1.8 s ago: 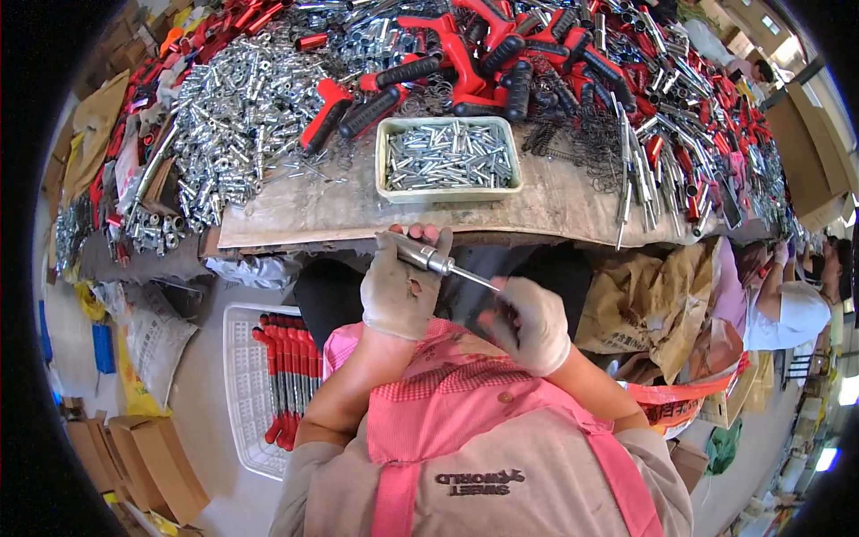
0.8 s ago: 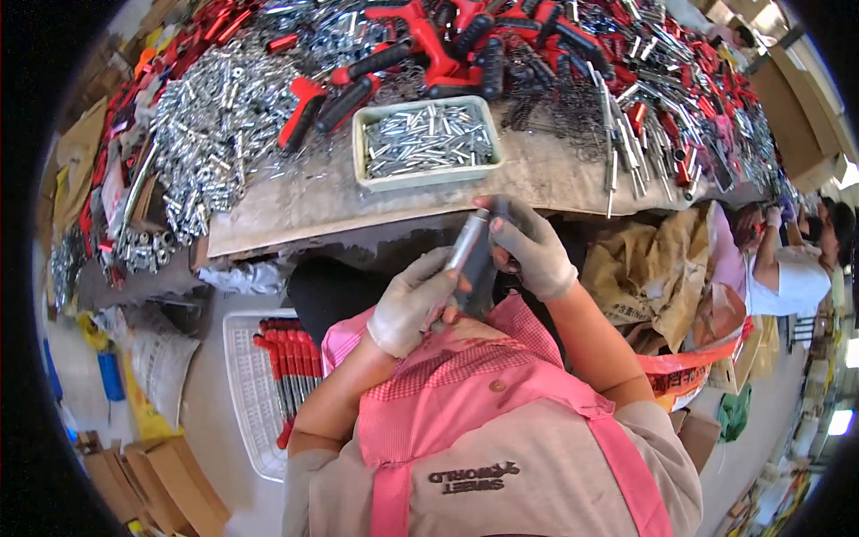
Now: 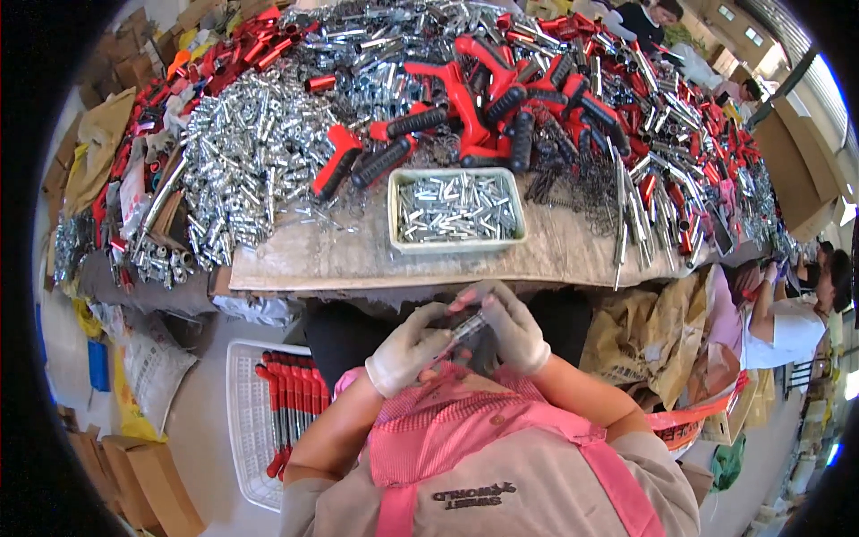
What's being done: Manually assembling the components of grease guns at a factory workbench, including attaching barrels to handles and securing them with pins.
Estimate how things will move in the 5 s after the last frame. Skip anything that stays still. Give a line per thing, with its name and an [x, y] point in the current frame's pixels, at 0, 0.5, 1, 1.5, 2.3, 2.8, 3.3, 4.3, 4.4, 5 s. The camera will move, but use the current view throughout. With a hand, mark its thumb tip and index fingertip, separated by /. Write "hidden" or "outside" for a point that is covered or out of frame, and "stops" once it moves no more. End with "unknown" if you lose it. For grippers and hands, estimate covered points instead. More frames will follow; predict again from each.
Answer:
slotted steel inner cylinder: [456, 336] [399, 284] [398, 274] [467, 299] [446, 374] hidden hidden hidden hidden hidden
chrome barrel tube: hidden hidden [541, 72] [562, 210] [475, 352] [439, 308] [438, 300] [388, 313] [363, 314] [371, 298]
red metal sleeve: [319, 83] [319, 83] [319, 83] [319, 83] [319, 83] [319, 83] [319, 83] [319, 83] [319, 83] [383, 244]
left hand: [448, 331]/[456, 318] [390, 302]/[391, 299] [387, 289]/[394, 271] [448, 296]/[460, 292] [466, 339]/[480, 337] [426, 309]/[445, 309] [425, 303]/[442, 294] [389, 322]/[404, 307] [365, 320]/[382, 313] [382, 316]/[371, 295]
right hand: [486, 300]/[465, 297] [527, 84]/[523, 76] [555, 74]/[555, 65] [556, 216]/[555, 197] [487, 297]/[479, 314] [495, 222]/[497, 212] [473, 288]/[466, 278] [367, 132]/[363, 118] [345, 101]/[336, 78] [397, 248]/[380, 231]

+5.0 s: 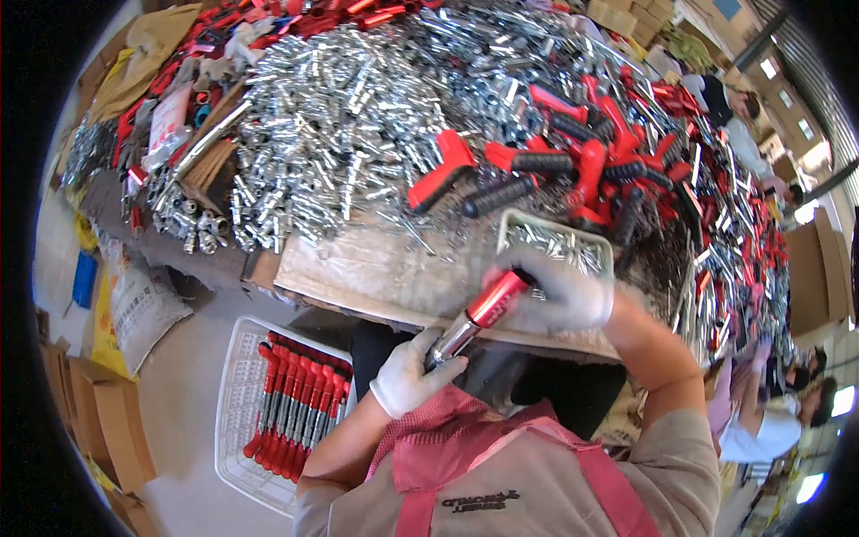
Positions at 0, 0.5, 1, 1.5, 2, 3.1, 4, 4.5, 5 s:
chrome barrel tube: [452, 341] [478, 392] [506, 386] [518, 371] [529, 356] hidden hidden hidden [433, 362]
red metal sleeve: [497, 298] [501, 366] [533, 352] [548, 375] [637, 304] [493, 388] [507, 399] [514, 455] [513, 409]
red and black pistol-grip handle: [537, 161] [537, 161] [537, 161] [537, 161] [537, 161] [537, 161] [609, 378] [576, 424] [554, 446]
black coil spring: hidden hidden [645, 274] hidden hidden hidden [547, 389] hidden hidden
left hand: [463, 364]/[450, 336] [508, 398]/[508, 365] [538, 386]/[533, 358] [542, 404]/[531, 353] [542, 382]/[530, 350] [499, 410]/[496, 354] [507, 419]/[505, 392] [500, 480]/[514, 453] [499, 377]/[516, 385]
right hand: [511, 306]/[496, 282] [635, 289]/[641, 277] [648, 280]/[651, 263] [579, 373]/[582, 363] [646, 315]/[625, 283] [522, 392]/[499, 367] [601, 408]/[597, 374] [576, 438]/[565, 434] [552, 390]/[528, 432]

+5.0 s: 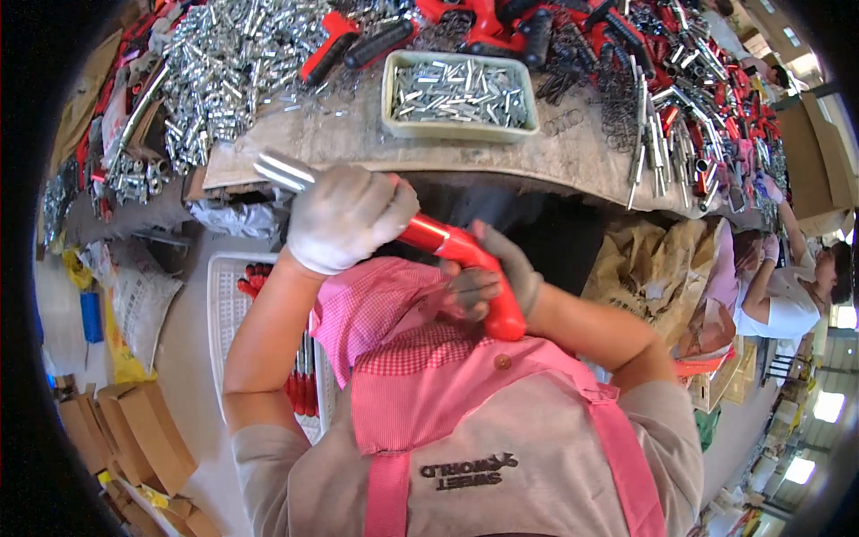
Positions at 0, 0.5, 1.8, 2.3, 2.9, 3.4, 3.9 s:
chrome barrel tube: [306, 184] [240, 168] [222, 160] [268, 163] [308, 167] [308, 166] [327, 149]
red metal sleeve: [421, 234] [378, 220] [312, 197] [307, 228] [320, 241] [315, 246] hidden
red and black pistol-grip handle: [494, 285] [463, 283] [389, 254] [336, 270] [330, 282] [322, 284] [256, 246]
steel end cap: hidden hidden hidden hidden hidden [445, 20] [324, 85]
left hand: [392, 196]/[405, 196] [253, 138]/[272, 120] [217, 163]/[240, 163] [255, 173]/[281, 149] [289, 178]/[320, 158] [292, 180]/[326, 157] [315, 181]/[329, 160]
right hand: [481, 218]/[456, 269] [455, 225]/[425, 269] [383, 221]/[351, 222] [379, 34]/[387, 14] outside [454, 9]/[437, 8] [345, 80]/[316, 83]

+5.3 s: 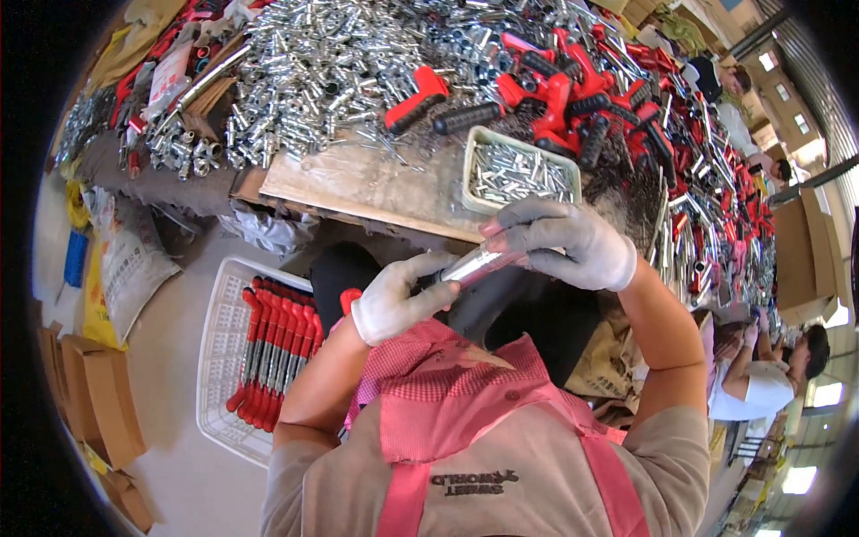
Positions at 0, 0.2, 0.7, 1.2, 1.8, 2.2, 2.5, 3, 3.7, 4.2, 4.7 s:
chrome barrel tube: [472, 264] [505, 277] [530, 299] [525, 322] [431, 286] [454, 319] hidden hidden hidden hidden [281, 302]
red metal sleeve: hidden hidden hidden hidden [469, 314] [471, 333] [471, 352] hidden hidden hidden [249, 320]
red and black pistol-grip handle: [350, 301] [364, 315] [387, 320] [455, 337] [525, 351] [496, 348] [486, 365] [455, 334] hidden hidden [189, 328]
steel end cap: [517, 239] [558, 251] [580, 284] [484, 270] [392, 256] [438, 308] [434, 329] hidden hidden hidden [306, 285]
left hand: [454, 290]/[462, 272] [484, 304]/[487, 280] [508, 322]/[509, 298] [504, 327]/[506, 319] [385, 215]/[388, 217] [459, 335]/[462, 333] [467, 337]/[471, 344] [446, 331]/[443, 335] [463, 308]/[455, 315] [482, 314]/[482, 299] [219, 332]/[209, 323]
right hand: [524, 261]/[494, 245] [551, 272]/[538, 218] [565, 286]/[553, 245] [573, 285]/[551, 275] [512, 374]/[517, 326] [493, 365]/[502, 338] [491, 378]/[496, 358] [469, 346]/[471, 336] [461, 351]/[465, 343] [479, 348]/[484, 324] [481, 282]/[476, 263]

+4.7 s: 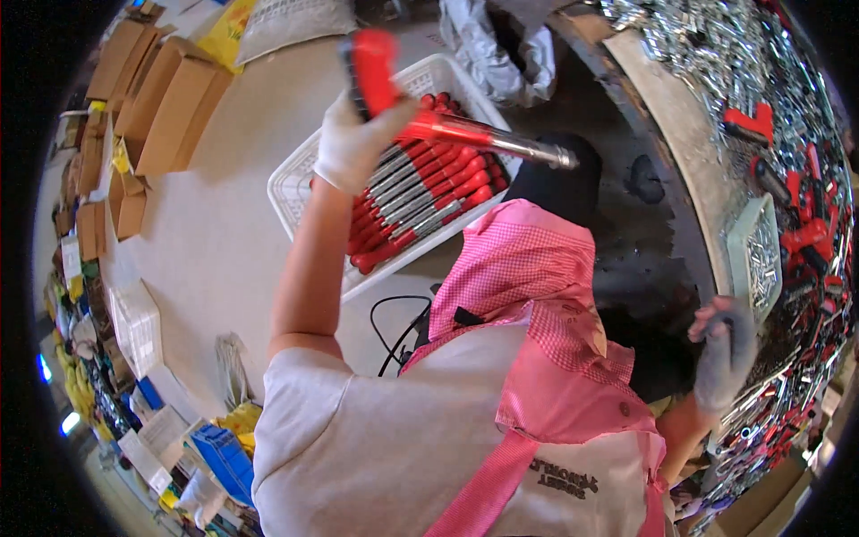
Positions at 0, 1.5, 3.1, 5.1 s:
slotted steel inner cylinder: hidden hidden [785, 212] [743, 352]
left hand: [415, 114]/[406, 97] [447, 166]/[446, 147] [775, 198]/[783, 193] [723, 363]/[723, 355]
right hand: [720, 320]/[718, 298] [755, 368]/[759, 366] [740, 360]/[751, 357] [706, 377]/[741, 367]

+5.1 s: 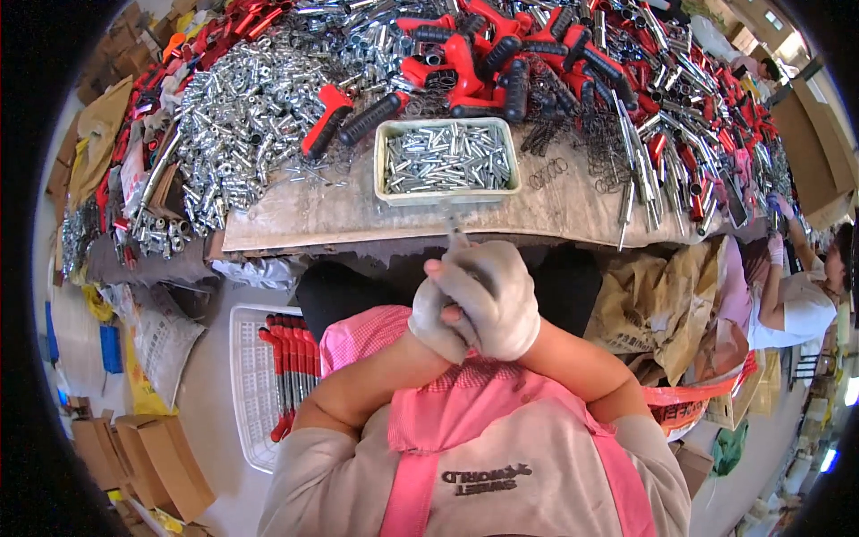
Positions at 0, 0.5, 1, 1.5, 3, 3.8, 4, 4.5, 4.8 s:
slotted steel inner cylinder: [459, 250] [470, 254] [473, 248] [435, 205] [389, 298] [397, 304] [396, 304] hidden hidden
chrome barrel tube: hidden hidden hidden [596, 29] [407, 240] [413, 243] [413, 243] [417, 240] [417, 223]
left hand: [458, 281]/[468, 268] [461, 256]/[473, 243] [474, 257]/[482, 247] [432, 228]/[428, 216] [386, 245]/[405, 255] [391, 247]/[413, 241] [391, 247]/[412, 243] [406, 252]/[414, 230] [409, 251]/[404, 218]
right hand: [449, 315]/[436, 280] [548, 183]/[545, 159] [517, 257]/[491, 231] [594, 44]/[607, 44] [476, 171]/[472, 160] [476, 164]/[477, 154] [484, 156]/[484, 149] [439, 231]/[439, 222] [435, 243]/[432, 227]

